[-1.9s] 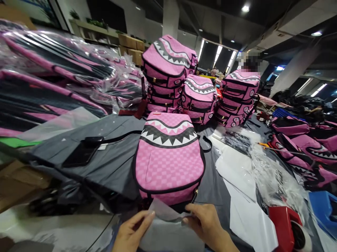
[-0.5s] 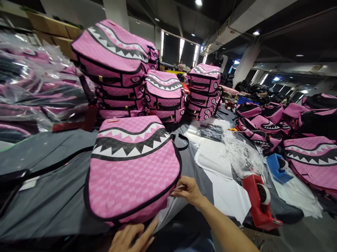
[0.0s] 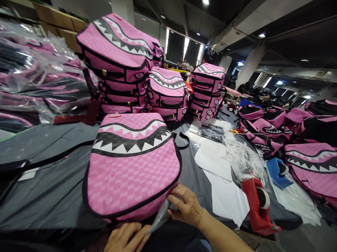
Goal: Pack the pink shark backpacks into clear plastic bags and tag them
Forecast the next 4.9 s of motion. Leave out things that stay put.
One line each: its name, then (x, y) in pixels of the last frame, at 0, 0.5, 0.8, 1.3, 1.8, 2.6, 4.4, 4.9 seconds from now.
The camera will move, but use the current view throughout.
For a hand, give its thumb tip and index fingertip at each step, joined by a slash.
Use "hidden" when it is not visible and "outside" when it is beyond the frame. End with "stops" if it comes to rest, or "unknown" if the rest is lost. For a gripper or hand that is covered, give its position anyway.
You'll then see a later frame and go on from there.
pink shark backpack: (133, 167) (133, 167) (132, 168) (126, 164) (129, 157) (132, 160) (129, 163) (129, 163)
white tissue paper sheet: (161, 216) (154, 224) (155, 225) (141, 219) (143, 194) (150, 206) (138, 230) (135, 233)
right hand: (168, 213)/(168, 200) (171, 213)/(174, 210) (170, 213)/(172, 210) (166, 212)/(167, 197) (162, 184)/(167, 184) (171, 189)/(172, 193) (155, 207)/(158, 213) (159, 223)/(162, 225)

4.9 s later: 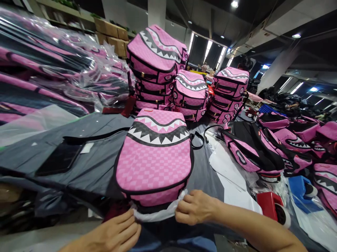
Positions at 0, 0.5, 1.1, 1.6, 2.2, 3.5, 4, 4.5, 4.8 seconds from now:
white tissue paper sheet: (157, 214) (175, 204) (176, 200) (183, 195) (166, 203) hidden hidden (189, 195) (189, 196)
piece of clear tape: hidden hidden hidden hidden hidden hidden outside (206, 212) (192, 205)
left hand: (127, 238)/(139, 240) (168, 210)/(165, 219) (177, 209)/(165, 223) (178, 205)/(180, 211) (147, 211)/(158, 201) unknown
right hand: (176, 212)/(178, 214) (183, 203)/(188, 197) (187, 186)/(183, 194) (192, 183)/(193, 183) (177, 194)/(175, 193) (293, 232)/(286, 242) outside (210, 213)/(203, 216) (194, 203)/(189, 208)

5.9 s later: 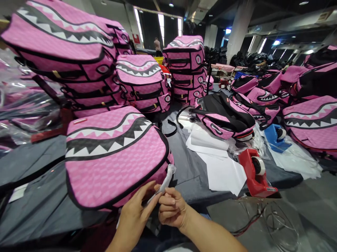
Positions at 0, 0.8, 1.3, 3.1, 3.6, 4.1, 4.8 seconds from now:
pink shark backpack: (116, 158) (116, 158) (116, 158) hidden (133, 157) stops
white tissue paper sheet: (163, 185) (163, 183) (143, 198) (83, 223) stops
white tissue paper sheet: (225, 174) (225, 174) (225, 174) (225, 174) (220, 174) (220, 176) (186, 203)
left hand: (159, 193)/(157, 183) (156, 199)/(160, 181) (98, 219)/(120, 205) unknown
right hand: (163, 188)/(164, 198) (169, 179)/(169, 164) (158, 169)/(163, 170) (193, 186)/(189, 185) (220, 171)/(222, 174) (214, 176)/(216, 178) (187, 185)/(187, 186)

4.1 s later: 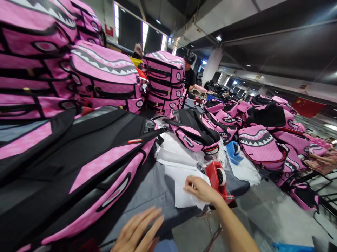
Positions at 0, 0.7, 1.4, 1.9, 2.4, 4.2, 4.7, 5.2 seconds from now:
white tissue paper sheet: (189, 190) (145, 230) (131, 251) outside outside outside outside outside
left hand: (158, 225)/(168, 208) (149, 237)/(150, 222) (87, 231)/(89, 236) outside outside/(106, 248) outside/(84, 247) (71, 250)/(74, 243) outside/(67, 247)
right hand: (183, 191)/(185, 193) (151, 205)/(149, 208) (132, 231)/(143, 234) (99, 228)/(101, 232) outside/(78, 241) (96, 224)/(91, 229) (95, 221)/(98, 223) outside

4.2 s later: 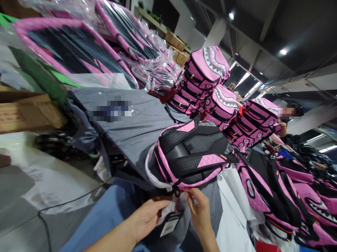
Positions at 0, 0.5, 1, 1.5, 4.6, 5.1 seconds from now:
white tissue paper sheet: (176, 204) (176, 198) (168, 195) (168, 196) hidden hidden
left hand: (175, 204)/(174, 199) (171, 194)/(170, 191) stops
right hand: (187, 193)/(182, 193) (190, 191)/(186, 194) (176, 192)/(173, 194) (176, 203)/(170, 201) outside outside

